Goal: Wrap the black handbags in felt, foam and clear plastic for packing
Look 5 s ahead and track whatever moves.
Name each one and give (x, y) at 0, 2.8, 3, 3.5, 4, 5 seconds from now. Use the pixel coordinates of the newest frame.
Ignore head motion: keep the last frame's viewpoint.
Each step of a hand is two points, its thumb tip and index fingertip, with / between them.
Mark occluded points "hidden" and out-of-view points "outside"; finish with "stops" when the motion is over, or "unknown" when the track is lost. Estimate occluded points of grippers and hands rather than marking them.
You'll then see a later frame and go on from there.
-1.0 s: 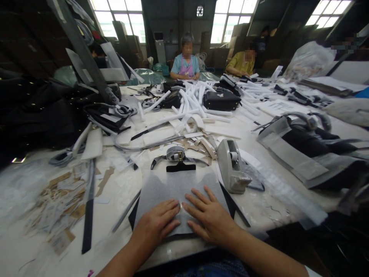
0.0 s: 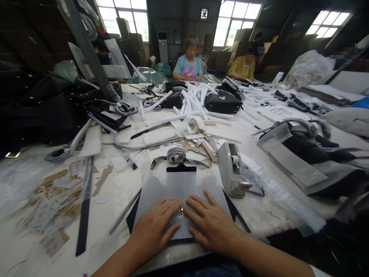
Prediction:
black handbag: (181, 202) (180, 184) (180, 184) (180, 185) (180, 190) (181, 202)
grey felt sheet: (180, 197) (181, 190) (181, 190) (181, 189) (181, 196) (188, 209)
right hand: (191, 231)/(182, 211) (191, 180)/(189, 181) (191, 183)/(187, 179) (193, 187)/(188, 187) (195, 190)/(188, 185) (184, 166)/(184, 157)

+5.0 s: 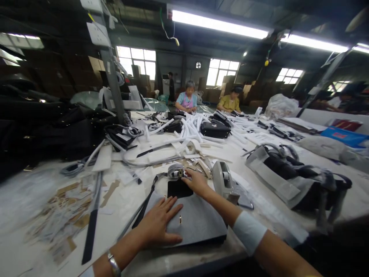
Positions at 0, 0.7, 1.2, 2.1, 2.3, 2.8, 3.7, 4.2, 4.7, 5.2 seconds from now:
grey felt sheet: (187, 217) (184, 227) (185, 226) (183, 225) (184, 226) (183, 224) hidden hidden hidden (181, 225)
flat white foam pad: hidden hidden hidden hidden hidden hidden (208, 152) (208, 140) (171, 205) (180, 215)
left hand: (179, 243)/(183, 205) (180, 244)/(181, 212) (179, 242)/(179, 214) (177, 235)/(184, 227) stops
right hand: (184, 179)/(184, 172) (186, 215)/(178, 215) (182, 229)/(180, 218) (181, 221)/(180, 221) (180, 222)/(181, 221) (192, 234)/(186, 210) (213, 155)/(214, 152) (216, 147)/(214, 143) (192, 210)/(189, 205) (187, 227)/(179, 215)

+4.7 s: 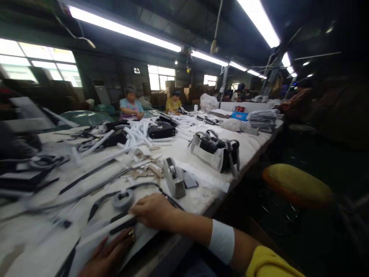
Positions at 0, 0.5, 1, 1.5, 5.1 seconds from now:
grey felt sheet: hidden (131, 243) (127, 245) (128, 242) (129, 231)
flat white foam pad: (107, 229) (127, 232) (129, 237) (129, 238) (133, 233)
right hand: (136, 219)/(133, 215) (135, 239)/(123, 234) (146, 241)/(126, 241) (136, 255)/(129, 242) (140, 168)/(142, 166)

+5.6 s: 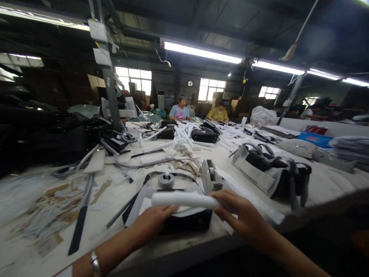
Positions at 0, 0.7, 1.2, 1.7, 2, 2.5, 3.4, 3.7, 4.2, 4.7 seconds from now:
black handbag: (173, 215) (172, 209) (172, 205) (171, 210) stops
white foam tube: (184, 200) (191, 225) (188, 221) stops
right hand: (215, 210)/(208, 198) (172, 225)/(166, 220) (175, 232)/(167, 226) (220, 221)/(214, 211) (220, 223)/(214, 213) (220, 220)/(215, 221) (222, 224)/(216, 214) (222, 228)/(217, 223) (219, 211)/(223, 225) (222, 225)/(216, 216)

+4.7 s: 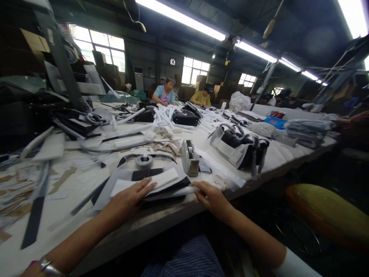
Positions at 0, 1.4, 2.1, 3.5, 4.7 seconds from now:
black handbag: (147, 188) (147, 186) (145, 184) (137, 184) (142, 184)
grey felt sheet: (119, 177) (116, 180) (117, 179) (100, 191) (113, 177)
flat white foam pad: (145, 184) (146, 182) (148, 184) (133, 178) (140, 179)
left hand: (138, 199)/(155, 184) (142, 198)/(156, 184) (143, 197)/(157, 184) (139, 196)/(144, 172) (136, 194)/(149, 177)
right hand: (196, 192)/(191, 186) (196, 219)/(183, 211) (176, 194)/(163, 189) (161, 176)/(146, 171) (156, 182)/(151, 178)

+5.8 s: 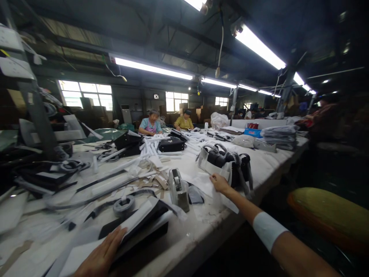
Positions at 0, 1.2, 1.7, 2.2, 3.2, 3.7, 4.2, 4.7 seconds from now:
black handbag: hidden (126, 237) (120, 217) (117, 216) (115, 217) (118, 218) (113, 237) (114, 246)
grey felt sheet: hidden (83, 239) hidden hidden hidden hidden (50, 262) (66, 260)
flat white foam pad: hidden (108, 238) hidden hidden hidden hidden (97, 236) (114, 240)
white foam tube: hidden (144, 230) (127, 209) (123, 209) (122, 210) (124, 211) (136, 223) hidden
clear plastic strip: (222, 194) (209, 188) (181, 207) (142, 257) (159, 236) (166, 244) (156, 268) (154, 274)
right hand: (207, 179)/(209, 180) (204, 179)/(205, 179) (174, 204)/(172, 195) (142, 265)/(138, 243) (138, 213)/(141, 208) (150, 216)/(143, 208) (148, 250)/(141, 241) (161, 230)/(144, 223)

